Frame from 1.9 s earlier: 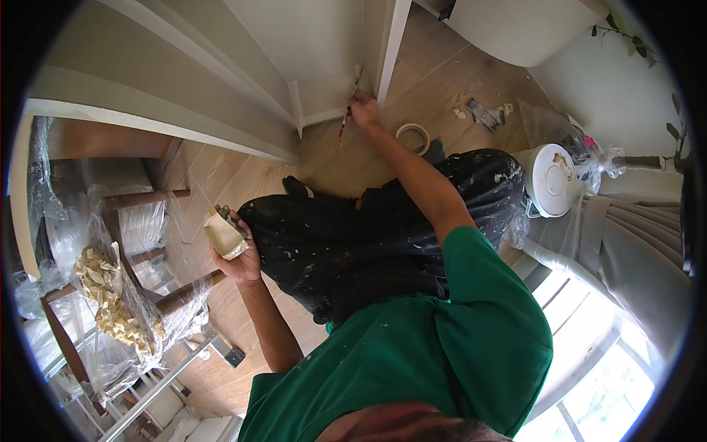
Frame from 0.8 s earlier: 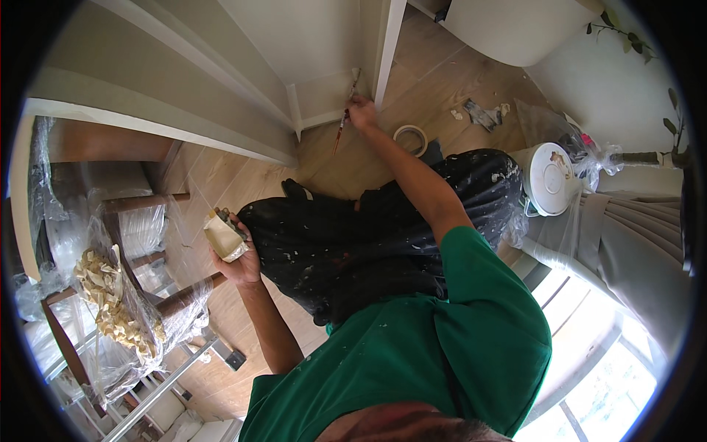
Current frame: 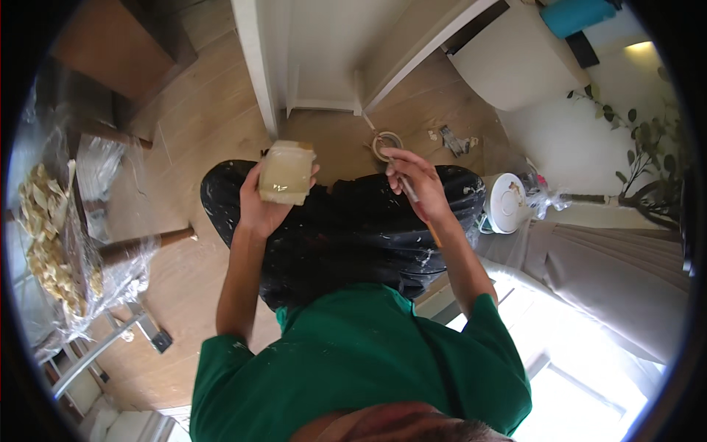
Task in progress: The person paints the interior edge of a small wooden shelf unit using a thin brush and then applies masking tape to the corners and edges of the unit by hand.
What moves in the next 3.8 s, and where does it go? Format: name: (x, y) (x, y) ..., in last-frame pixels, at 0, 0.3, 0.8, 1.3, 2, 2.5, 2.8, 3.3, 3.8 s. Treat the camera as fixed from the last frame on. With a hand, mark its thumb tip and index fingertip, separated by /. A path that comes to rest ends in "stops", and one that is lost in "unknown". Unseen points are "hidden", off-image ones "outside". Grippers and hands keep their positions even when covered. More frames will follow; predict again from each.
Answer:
thin red-handled paintbrush: (404, 182) (478, 188) (444, 121) (447, 128) (445, 141) (395, 163) (366, 154) (354, 134) (354, 128)
small square paint container: (287, 173) (352, 129) (358, 122) (348, 113) (333, 111) (324, 113) (323, 107) stops
left hand: (263, 160)/(295, 149) (338, 105)/(368, 113) (340, 96)/(361, 101) (327, 92)/(351, 95) (315, 97)/(339, 96) (310, 99)/(334, 97) (308, 95)/(334, 93) stops
right hand: (397, 169)/(384, 152) (461, 169)/(453, 151) (411, 116)/(404, 113) (432, 123)/(425, 117) (420, 122)/(414, 113) (389, 157)/(386, 138) (364, 153)/(365, 139) (350, 136)/(357, 115) (352, 127)/(358, 113)

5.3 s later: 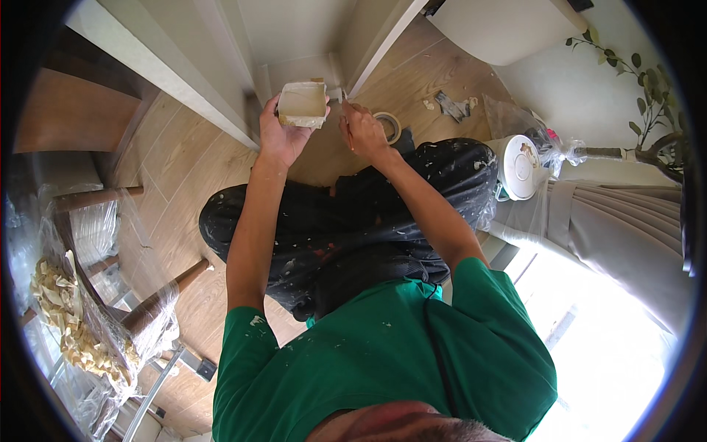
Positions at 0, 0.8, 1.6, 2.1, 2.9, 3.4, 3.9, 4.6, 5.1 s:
thin red-handled paintbrush: (347, 119) (346, 119) (345, 121) (346, 122) (349, 125) (351, 132) (347, 125) (416, 142) (408, 132)
right hand: (344, 127)/(346, 103) (343, 123)/(346, 106) (341, 124)/(346, 108) (343, 124)/(347, 110) (346, 134)/(350, 121) (348, 135)/(351, 122) (344, 125)/(347, 109) (400, 133)/(381, 118) (402, 133)/(380, 119)

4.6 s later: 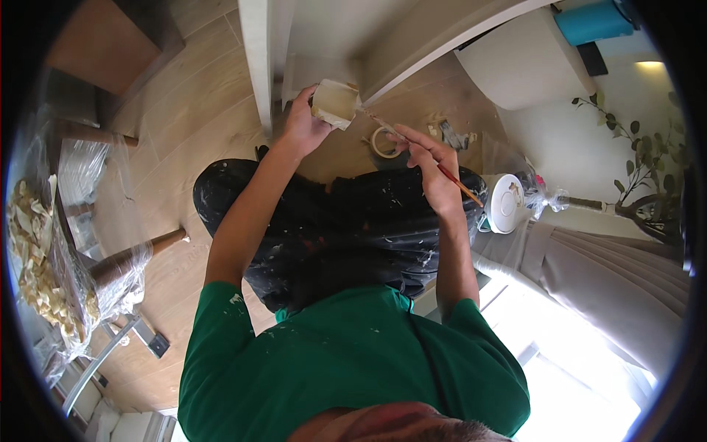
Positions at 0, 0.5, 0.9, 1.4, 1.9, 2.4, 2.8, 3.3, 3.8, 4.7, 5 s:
thin red-handled paintbrush: (425, 157) (421, 147) (427, 152) (401, 147) (360, 101) (359, 106) (360, 108) (360, 106) (358, 108) stops
small square paint container: (336, 104) (335, 101) (331, 100) (318, 101) stops
left hand: (313, 87)/(337, 86) (314, 83)/(336, 83) (310, 84)/(332, 82) (299, 90)/(322, 84) stops
right hand: (414, 146)/(399, 128) (415, 146)/(398, 129) (428, 154)/(408, 134) (390, 134)/(387, 122) (355, 106)/(361, 90) (356, 108)/(361, 94) stops

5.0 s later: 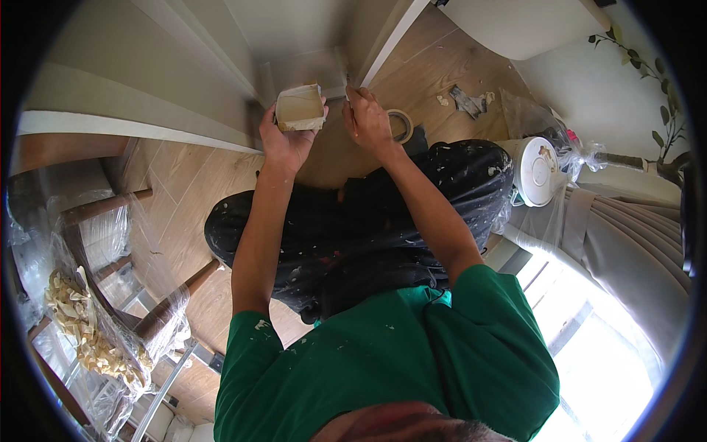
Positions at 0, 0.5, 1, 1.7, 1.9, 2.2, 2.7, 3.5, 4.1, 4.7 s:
thin red-handled paintbrush: (350, 106) (352, 107) (353, 109) (354, 112) (355, 113) (356, 115) (349, 97) (343, 86) stops
right hand: (348, 104)/(350, 89) (348, 106)/(351, 97) (349, 109)/(353, 102) (352, 111)/(354, 101) (353, 113)/(355, 103) (353, 115)/(357, 109) (346, 102)/(346, 86) (339, 88)/(343, 77) (340, 97)/(344, 70) (339, 86)/(342, 77)

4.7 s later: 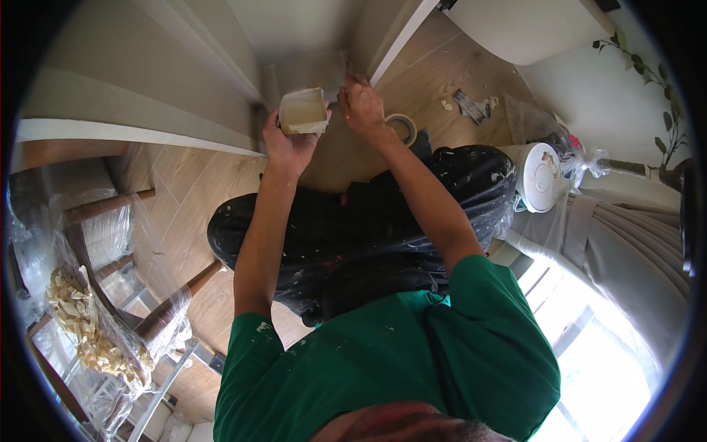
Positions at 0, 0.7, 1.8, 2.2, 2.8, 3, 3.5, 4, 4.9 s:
thin red-handled paintbrush: (347, 91) (348, 91) (349, 95) (350, 98) (354, 106) (350, 101) (351, 107) (356, 112) (357, 119)
right hand: (343, 89)/(347, 81) (343, 107)/(348, 84) (346, 99)/(348, 87) (347, 101)/(351, 93) (351, 108)/(353, 101) (347, 103)/(349, 89) (349, 113)/(352, 104) (355, 130)/(355, 109) (357, 132)/(358, 115)

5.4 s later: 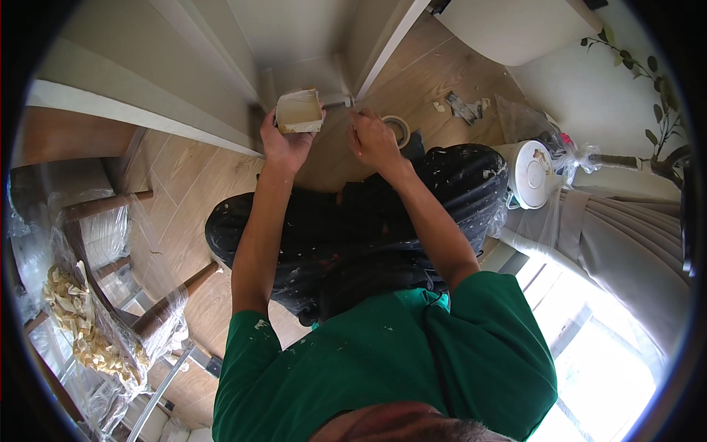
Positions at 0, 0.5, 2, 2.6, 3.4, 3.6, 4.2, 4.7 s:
thin red-handled paintbrush: (356, 127) (413, 156) (446, 171) (445, 174) (445, 175) (448, 176) stops
small square paint container: (299, 112) (303, 111) (102, 314) (104, 326) (103, 320) (102, 320) (105, 314) (105, 331)
left hand: (278, 107)/(302, 93) (284, 109)/(308, 94) (98, 331)/(94, 314) (106, 343)/(99, 334) (123, 323)/(100, 335) (121, 324)/(101, 335) (124, 323)/(103, 327) (126, 342)/(100, 348)
right hand: (353, 139)/(355, 124) (411, 152)/(398, 132) (478, 172)/(452, 163) (479, 174)/(449, 164) (476, 174)/(446, 164) (477, 175)/(448, 165) (471, 175)/(441, 171) (476, 176)/(447, 166)

